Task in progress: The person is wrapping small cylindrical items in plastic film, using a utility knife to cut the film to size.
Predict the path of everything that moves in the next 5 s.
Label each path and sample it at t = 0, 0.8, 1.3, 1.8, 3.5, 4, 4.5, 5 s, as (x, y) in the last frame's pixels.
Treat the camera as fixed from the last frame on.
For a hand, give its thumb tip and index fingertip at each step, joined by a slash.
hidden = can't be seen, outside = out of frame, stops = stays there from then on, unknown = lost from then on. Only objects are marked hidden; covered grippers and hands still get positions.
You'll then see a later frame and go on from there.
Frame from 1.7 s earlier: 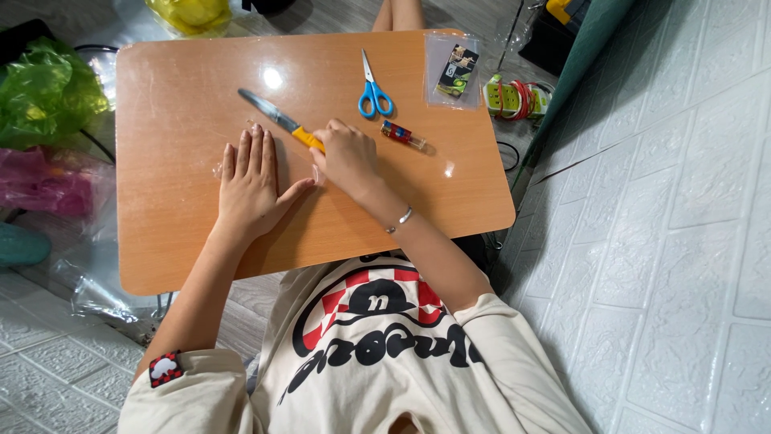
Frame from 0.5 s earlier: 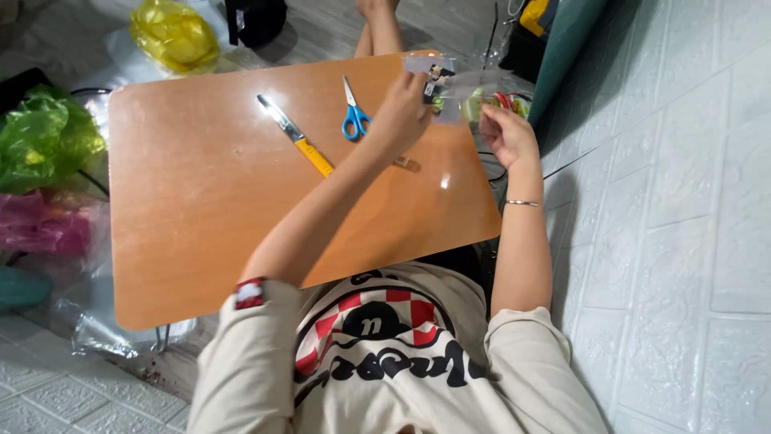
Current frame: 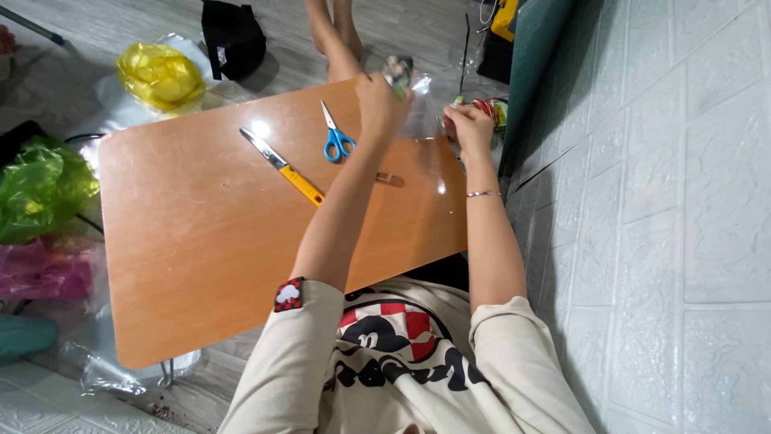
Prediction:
yellow-handled knife: (283, 168) (283, 168) (283, 168) (283, 168) (283, 168) (283, 168) (284, 180) (351, 218)
clear plastic film piece: (422, 108) (367, 137) stops
black and green printed card: (399, 75) (407, 103) (392, 125) stops
large clear plastic sheet: hidden hidden hidden (125, 308) (180, 235) (161, 254) (181, 258) (195, 251)
left hand: (405, 90)/(385, 81) (420, 116)/(385, 74) (143, 275)/(87, 272) (157, 314)/(128, 308) (188, 250)/(156, 235) (257, 252)/(224, 228) (265, 281)/(238, 252) (263, 257)/(260, 246)
right hand: (448, 108)/(449, 109) (461, 111)/(468, 97) (496, 142)/(492, 133) (451, 128)/(451, 114) unknown

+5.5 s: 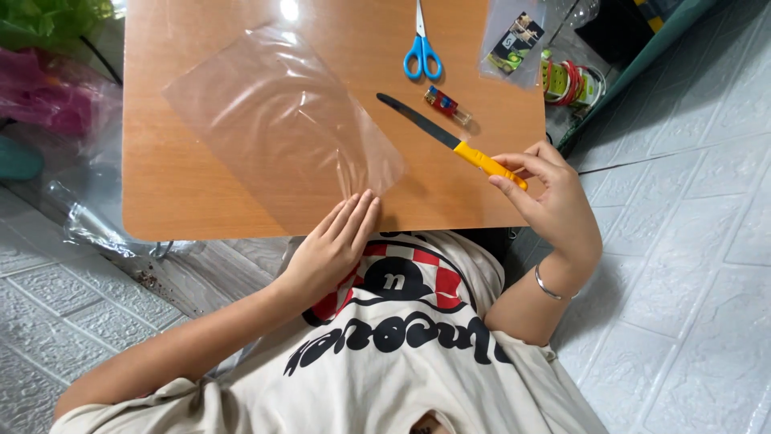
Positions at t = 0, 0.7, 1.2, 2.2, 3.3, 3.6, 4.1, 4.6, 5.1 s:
yellow-handled knife: (457, 145) (449, 187) (393, 170) (369, 151) (388, 142) (395, 146) (404, 152) (427, 158) (393, 146)
large clear plastic sheet: (284, 130) (269, 113) (249, 165) (241, 142) (253, 116) (252, 116) (255, 117) stops
left hand: (365, 232)/(379, 198) (352, 160)/(343, 158) (325, 125)/(312, 113) (342, 135)/(288, 85) (355, 131)/(315, 64) (356, 134)/(314, 64) (360, 138)/(318, 67) (362, 138)/(320, 65) (361, 147)/(323, 69)
right hand: (492, 181)/(495, 159) (491, 214)/(490, 193) (431, 192)/(429, 175) (390, 169)/(390, 153) (402, 165)/(406, 149) (408, 168)/(411, 153) (416, 172)/(419, 159) (440, 178)/(442, 166) (406, 166)/(409, 155)

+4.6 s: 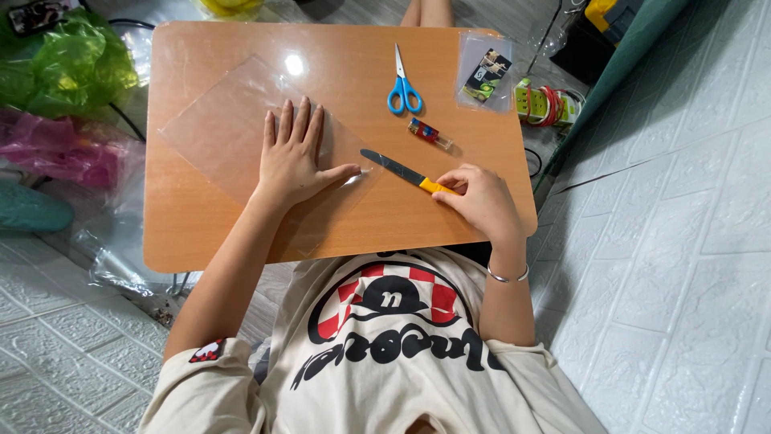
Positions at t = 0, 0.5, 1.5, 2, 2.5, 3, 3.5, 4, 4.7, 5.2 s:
yellow-handled knife: (422, 182) (390, 173) (382, 169) (402, 181) (391, 175) (388, 170) (392, 174) (390, 172) (395, 177) (387, 172)
large clear plastic sheet: (267, 153) (269, 154) (284, 158) (290, 166) (293, 167) (292, 164) (287, 162) (289, 156) (289, 163) (287, 162)
left hand: (361, 167)/(320, 107) (360, 175)/(324, 110) (364, 186)/(336, 117) (367, 190)/(339, 121) (368, 191)/(340, 121) (370, 193)/(344, 121) (368, 192)/(342, 121) (362, 175)/(329, 112) stops
right hand: (435, 199)/(437, 188) (403, 191)/(406, 180) (396, 189)/(398, 178) (418, 197)/(421, 190) (402, 194)/(408, 185) (398, 189)/(402, 179) (404, 195)/(409, 183) (404, 197)/(408, 183) (410, 199)/(413, 186) (402, 195)/(405, 181)

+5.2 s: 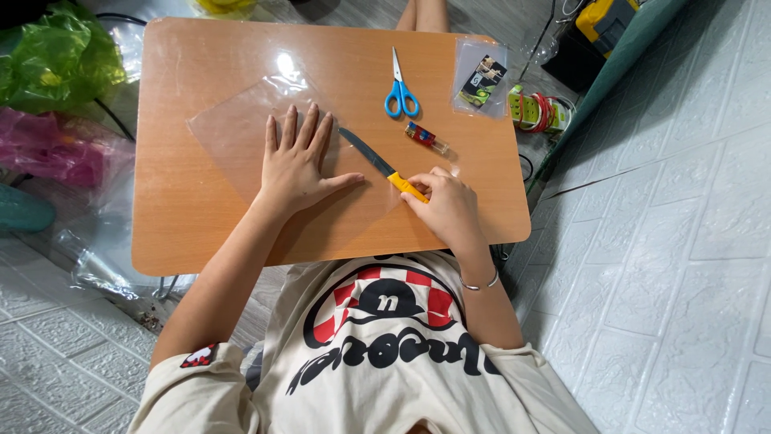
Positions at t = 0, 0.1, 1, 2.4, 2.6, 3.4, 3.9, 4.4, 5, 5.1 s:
yellow-handled knife: (392, 176) (391, 176) (383, 169) (373, 165) (376, 166) (372, 160) (374, 160) (362, 147) (354, 135) (351, 133)
large clear plastic sheet: (290, 164) (291, 166) (293, 168) (296, 172) (296, 172) (309, 178) (304, 177) stops
right hand: (406, 199)/(408, 185) (406, 199)/(409, 185) (398, 194)/(401, 181) (390, 190)/(393, 176) (392, 190)/(395, 176) (387, 185)/(389, 171) (388, 183)/(390, 172) (376, 169)/(378, 157) (367, 157)/(371, 147) (365, 155)/(369, 146)

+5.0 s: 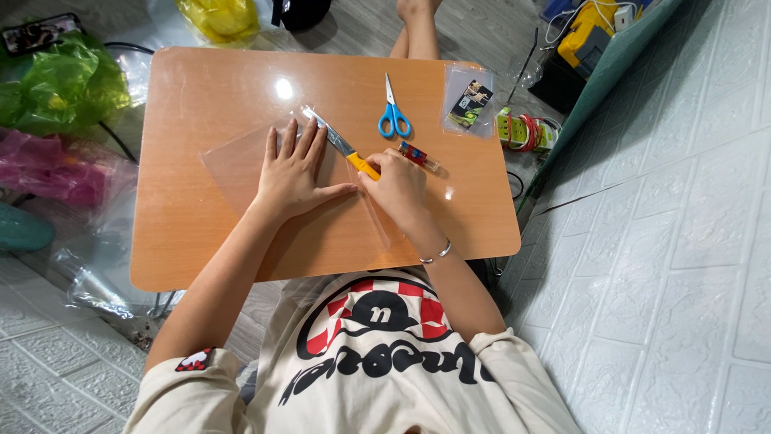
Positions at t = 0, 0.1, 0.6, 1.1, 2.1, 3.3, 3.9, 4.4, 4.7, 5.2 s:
yellow-handled knife: (351, 154) (348, 152) (340, 141) (347, 120) (476, 136) (417, 206) (411, 217) (415, 219) (425, 224) (411, 237)
large clear plastic sheet: (298, 193) (298, 192) (297, 193) (300, 193) (260, 140) (263, 134) (271, 129) (286, 165) (283, 172) (283, 178)
left hand: (354, 189)/(325, 127) (354, 189)/(325, 127) (354, 188)/(325, 126) (355, 190)/(317, 120) (316, 166)/(301, 120) (290, 226)/(276, 196) (279, 208)/(280, 203) (290, 190)/(296, 180) (308, 216)/(298, 210) (320, 226)/(298, 218)
right hand: (363, 175)/(367, 165) (362, 173)/(365, 164) (354, 159)/(357, 152) (355, 143)/(360, 136) (476, 169)/(483, 158) (444, 227)/(440, 217) (438, 235)/(434, 226) (444, 238)/(439, 227) (455, 243)/(451, 231) (438, 250)/(436, 242)

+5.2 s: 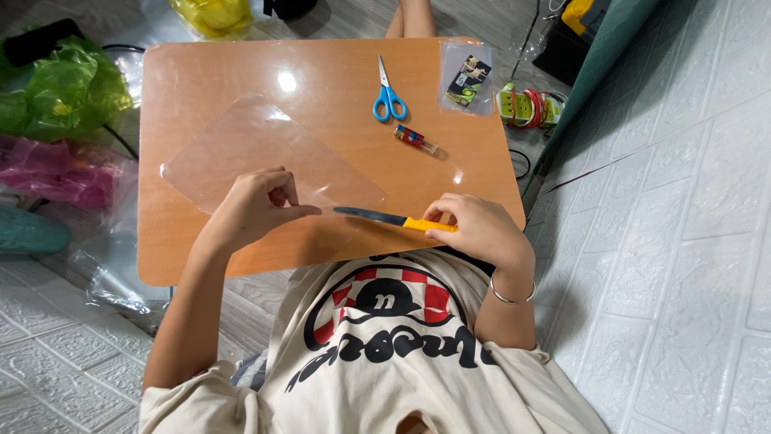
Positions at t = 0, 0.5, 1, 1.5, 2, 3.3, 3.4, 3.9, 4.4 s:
yellow-handled knife: (405, 222) (385, 216) (373, 199) (360, 181) (367, 178) (383, 183) (386, 183) (372, 177) (379, 182)
large clear plastic sheet: (272, 169) (272, 174) (260, 178) (250, 163) (243, 152) (241, 156) stops
left hand: (312, 215)/(290, 208) (297, 237)/(285, 221) (336, 154)/(284, 120) (325, 128)/(261, 84) (329, 138)/(276, 99) (341, 168)/(288, 106) stops
right hand: (432, 233)/(430, 225) (410, 227)/(411, 219) (395, 212)/(395, 201) (380, 198)/(383, 187) (384, 198)/(387, 184) (401, 200)/(400, 189) (406, 200)/(403, 188) (391, 195)/(389, 182) (399, 199)/(397, 188)

